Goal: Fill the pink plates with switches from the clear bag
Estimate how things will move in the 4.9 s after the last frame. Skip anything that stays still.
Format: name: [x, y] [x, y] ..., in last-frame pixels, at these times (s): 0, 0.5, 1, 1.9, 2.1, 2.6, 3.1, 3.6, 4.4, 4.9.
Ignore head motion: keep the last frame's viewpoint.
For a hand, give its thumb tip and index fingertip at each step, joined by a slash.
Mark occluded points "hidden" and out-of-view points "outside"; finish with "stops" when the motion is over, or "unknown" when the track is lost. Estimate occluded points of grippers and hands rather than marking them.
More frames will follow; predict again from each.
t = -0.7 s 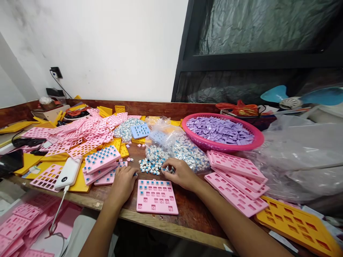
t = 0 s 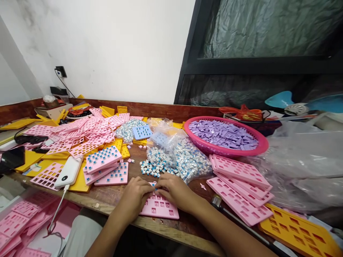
pink switch plate: [158, 203] [157, 203] [158, 200] [157, 200] [157, 200] [157, 200] [158, 200] [157, 199] [157, 200] [158, 196]
left hand: [153, 191]/[158, 191] [149, 188]/[155, 185] [150, 190]/[154, 191] [146, 184]/[148, 181] [133, 164]/[136, 164] [141, 162]/[139, 156] [145, 191]/[148, 197] [149, 195]/[150, 198] [149, 194]/[152, 199] [149, 193]/[153, 196]
right hand: [156, 191]/[154, 191] [155, 191]/[156, 194] [162, 175]/[160, 174] [165, 174]/[162, 172] [164, 187]/[160, 187] [163, 191]/[162, 191] [163, 190]/[162, 191] [160, 180]/[157, 181] [159, 177]/[156, 176] [169, 187]/[165, 187]

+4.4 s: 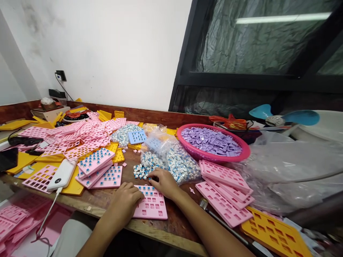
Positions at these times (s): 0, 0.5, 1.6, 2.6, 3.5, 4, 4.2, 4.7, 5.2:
left hand: [140, 196]/[143, 201] [141, 195]/[145, 198] [144, 182]/[144, 182] [150, 195]/[144, 196] [148, 197]/[146, 197] [148, 197]/[146, 197] [148, 196]/[146, 198] [148, 197]/[147, 199] [132, 182]/[140, 174]
right hand: [152, 180]/[148, 179] [160, 190]/[156, 189] [158, 189]/[156, 191] [158, 180]/[159, 180] [160, 189]/[157, 190] [160, 188]/[159, 191] [166, 179]/[163, 179] [165, 181]/[163, 181] [160, 191]/[157, 188]

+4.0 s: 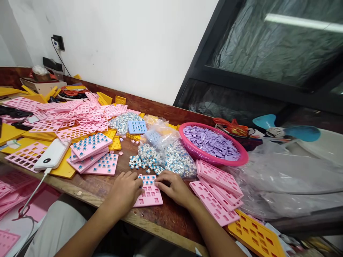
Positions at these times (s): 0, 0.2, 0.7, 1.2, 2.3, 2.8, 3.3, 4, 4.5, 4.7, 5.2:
left hand: [142, 188]/[140, 187] [142, 187]/[140, 188] [143, 187]/[141, 189] [127, 171]/[137, 165] [132, 195]/[130, 196] [131, 190]/[132, 191] [134, 189]/[133, 194] [132, 175]/[133, 177] [129, 167]/[128, 170] [131, 167]/[132, 171] [128, 197]/[132, 194]
right hand: [156, 181]/[154, 183] [163, 173]/[159, 172] [160, 174]/[159, 174] [156, 184]/[153, 181] [146, 187]/[143, 186] [144, 186]/[144, 187] [153, 174]/[148, 170] [158, 175]/[156, 174] [148, 192]/[149, 187] [146, 193]/[148, 188] [145, 189]/[148, 185]

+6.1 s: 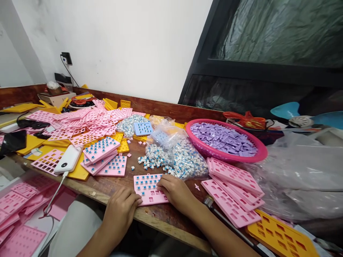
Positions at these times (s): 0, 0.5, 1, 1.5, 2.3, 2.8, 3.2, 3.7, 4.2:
left hand: [137, 200]/[140, 202] [139, 195]/[140, 196] [136, 168]/[138, 170] [147, 190]/[150, 185] [154, 196]/[154, 197] [154, 194]/[152, 197] [158, 206]/[156, 205] [143, 171]/[150, 171] [142, 166]/[141, 166]
right hand: [158, 187]/[157, 190] [172, 181]/[170, 176] [169, 177]/[168, 176] [164, 190]/[162, 185] [165, 193]/[164, 192] [166, 192]/[165, 194] [169, 177]/[164, 173] [172, 181]/[167, 179] [161, 196]/[159, 194]

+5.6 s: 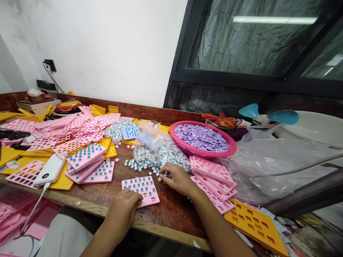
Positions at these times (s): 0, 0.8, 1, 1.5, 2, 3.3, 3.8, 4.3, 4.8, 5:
pink switch plate: [140, 192] [141, 194] [141, 194] [141, 194] [141, 193] [140, 193] [95, 150] [87, 151] [96, 158] [107, 162]
stack of pink plates with blue switches: [89, 164] [89, 164] [89, 164] [89, 164] [89, 164] [89, 164] [89, 164] [89, 164] [91, 177] [99, 179]
left hand: [139, 198]/[142, 203] [137, 170]/[141, 169] [142, 170]/[142, 171] [141, 173]/[145, 173] [143, 194]/[148, 198] [136, 214]/[134, 180] [94, 164]/[83, 144] [78, 154]/[70, 145] [92, 170]/[75, 152] [99, 189]/[91, 153]
right hand: [161, 176]/[159, 175] [159, 192]/[156, 190] [160, 199]/[155, 198] [158, 199]/[152, 199] [157, 199]/[153, 200] [155, 186]/[153, 178] [152, 183]/[152, 162] [105, 147]/[110, 145] [99, 152]/[102, 154] [111, 156]/[112, 158]

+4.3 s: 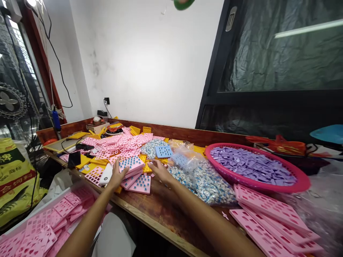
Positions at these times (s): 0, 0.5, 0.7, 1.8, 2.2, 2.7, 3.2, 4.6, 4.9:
pink switch plate: [131, 165] [138, 171] [147, 176] [141, 173] [145, 189] hidden hidden hidden hidden
stack of pink plates with blue switches: [134, 180] [138, 186] [144, 189] [139, 187] [146, 207] hidden hidden hidden hidden
left hand: [127, 166]/[121, 158] [137, 181]/[125, 165] [142, 199]/[136, 167] [134, 173]/[133, 170] [140, 192]/[135, 182] unknown
right hand: [148, 164]/[149, 162] [141, 167]/[143, 169] [150, 172]/[151, 173] unknown

